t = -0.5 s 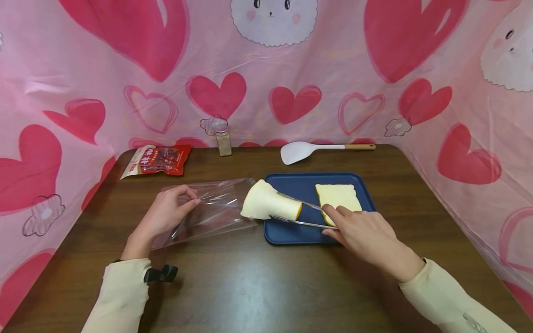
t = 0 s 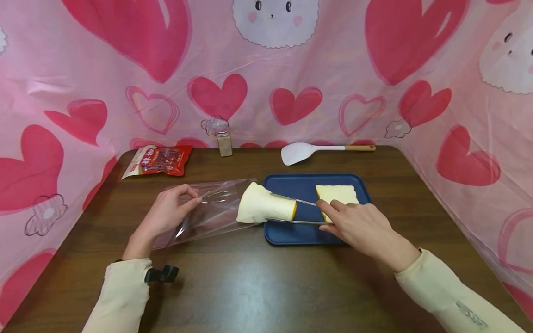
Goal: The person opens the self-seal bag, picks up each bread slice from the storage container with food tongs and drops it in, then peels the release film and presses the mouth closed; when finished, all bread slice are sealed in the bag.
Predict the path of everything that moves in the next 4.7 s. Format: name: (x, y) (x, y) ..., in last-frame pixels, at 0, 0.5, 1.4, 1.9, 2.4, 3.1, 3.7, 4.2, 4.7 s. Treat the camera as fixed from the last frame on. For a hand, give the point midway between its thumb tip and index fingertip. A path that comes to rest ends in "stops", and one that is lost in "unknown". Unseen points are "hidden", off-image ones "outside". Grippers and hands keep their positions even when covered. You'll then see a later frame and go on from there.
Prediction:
metal food tongs: (305, 212) (297, 212) (290, 209) (281, 208) (267, 208) (262, 209) (262, 208) (250, 208) (241, 208)
white bread slice: (266, 205) (257, 209) (250, 211) (241, 211) (228, 210) (224, 212) (223, 209) (213, 211) (204, 210)
right hand: (322, 219) (313, 217) (305, 212) (296, 211) (280, 209) (274, 211) (276, 210) (264, 209) (255, 208)

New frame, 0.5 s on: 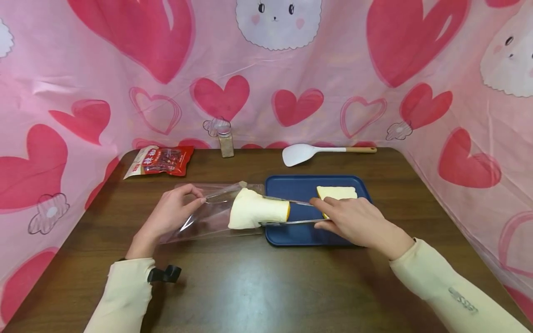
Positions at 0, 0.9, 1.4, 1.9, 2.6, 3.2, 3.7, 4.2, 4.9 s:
metal food tongs: (298, 213) (291, 210) (283, 209) (269, 208) (264, 209) (263, 208) (252, 209) (242, 208) (240, 210)
white bread slice: (258, 209) (251, 211) (243, 211) (230, 210) (225, 212) (224, 210) (215, 211) (206, 210) (204, 213)
right hand: (315, 218) (306, 213) (297, 212) (282, 210) (276, 212) (278, 210) (265, 209) (256, 209) (253, 211)

